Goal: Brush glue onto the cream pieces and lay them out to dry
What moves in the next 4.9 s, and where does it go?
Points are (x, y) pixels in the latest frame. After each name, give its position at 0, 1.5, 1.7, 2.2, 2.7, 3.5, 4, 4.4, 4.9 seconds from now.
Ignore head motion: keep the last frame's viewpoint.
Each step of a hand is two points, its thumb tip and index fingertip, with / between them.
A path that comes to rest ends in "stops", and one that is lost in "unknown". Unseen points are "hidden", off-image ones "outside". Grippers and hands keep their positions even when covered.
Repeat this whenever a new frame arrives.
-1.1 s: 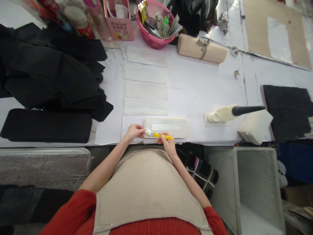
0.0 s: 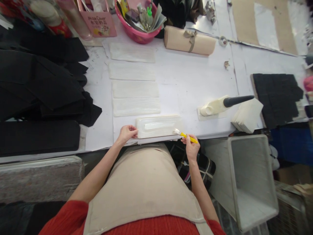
yellow-handled glue brush: (186, 136) (183, 141) (161, 141) (188, 139) (192, 134) (189, 133) (191, 140) (180, 139) (173, 139)
right hand: (187, 135)/(186, 135) (180, 144)/(177, 142) (163, 143)/(160, 143) (186, 141)/(185, 138) (192, 135)/(190, 134) (190, 135)/(188, 133) (190, 142)/(188, 140) (179, 142)/(177, 139) (174, 140)/(173, 139)

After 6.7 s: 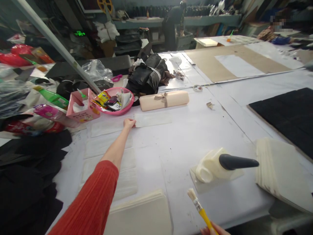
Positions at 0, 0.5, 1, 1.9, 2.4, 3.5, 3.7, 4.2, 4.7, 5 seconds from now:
yellow-handled glue brush: hidden hidden (213, 226) (213, 196) (213, 204) outside outside (121, 234) outside outside
cream rectangular piece: (138, 219) (138, 219) (138, 219) (138, 219) (138, 219) (139, 210) (142, 210) (144, 208) stops
left hand: (135, 122)/(135, 122) (136, 123)/(135, 122) (134, 133)/(133, 133) (101, 233)/(97, 233) (100, 234)/(96, 234) (90, 234)/(95, 226) outside outside stops

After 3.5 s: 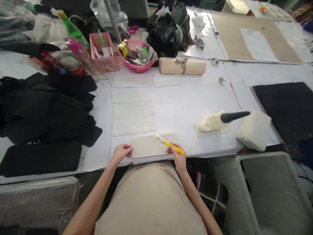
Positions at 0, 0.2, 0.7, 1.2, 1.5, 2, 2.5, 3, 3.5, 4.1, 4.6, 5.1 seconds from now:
yellow-handled glue brush: (169, 145) (150, 146) (155, 143) (165, 147) (139, 149) (143, 156) (140, 164) (146, 160) (184, 160) (143, 146) (143, 149) (176, 150)
right hand: (172, 145)/(171, 144) (151, 147)/(151, 146) (156, 143)/(157, 142) (166, 149)/(166, 146) (138, 153)/(135, 150) (143, 160)/(141, 158) (140, 168)/(139, 166) (148, 160)/(149, 159) (184, 161)/(184, 159) (144, 145)/(145, 145) (143, 147)/(145, 148) (175, 151)/(176, 150)

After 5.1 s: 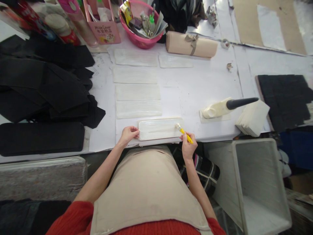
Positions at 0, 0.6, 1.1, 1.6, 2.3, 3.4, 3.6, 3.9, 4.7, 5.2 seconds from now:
yellow-handled glue brush: (184, 133) (193, 132) (186, 137) (171, 137) (163, 132) (176, 130) (188, 132) (156, 137) (186, 137) (174, 128)
right hand: (184, 133)/(183, 133) (193, 133)/(193, 132) (187, 140)/(186, 137) (173, 139)/(172, 137) (162, 133)/(162, 132) (178, 130)/(178, 130) (187, 132)/(187, 131) (158, 138)/(157, 137) (186, 138)/(185, 138) (176, 128)/(175, 128)

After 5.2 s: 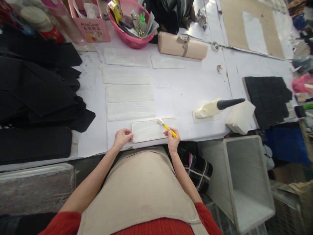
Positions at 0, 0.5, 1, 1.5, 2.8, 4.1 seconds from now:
yellow-handled glue brush: (168, 129) (165, 137) (184, 142) (181, 141) (208, 132) (204, 129)
cream rectangular piece: (155, 130) (154, 130) (154, 130) (153, 131) (196, 74) (172, 77)
left hand: (133, 135)/(132, 134) (133, 135)/(132, 134) (133, 135)/(132, 134) (133, 135)/(131, 134) (193, 68)/(185, 67) (157, 76)/(156, 76)
right hand: (170, 129)/(169, 129) (170, 139)/(169, 138) (183, 144)/(183, 142) (181, 143)/(180, 141) (208, 134)/(208, 133) (205, 130)/(203, 129)

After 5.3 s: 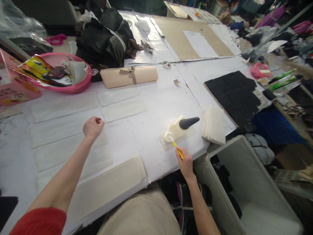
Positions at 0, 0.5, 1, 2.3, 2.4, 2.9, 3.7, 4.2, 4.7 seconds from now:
yellow-handled glue brush: (177, 148) (175, 149) (171, 158) (88, 207) (76, 209) (85, 205) (120, 191) (85, 214) (79, 219)
left hand: (102, 122)/(101, 121) (74, 184)/(73, 184) (75, 200)/(69, 205) (64, 210)/(66, 210) (64, 210)/(65, 210) (65, 210)/(66, 209) (68, 208)/(68, 207) stops
right hand: (177, 151)/(175, 148) (174, 149)/(171, 146) (173, 161)/(173, 157) (86, 211)/(94, 203) (73, 213)/(81, 204) (84, 207)/(90, 200) (118, 195)/(123, 188) (83, 215)/(92, 209) (76, 219)/(86, 214)

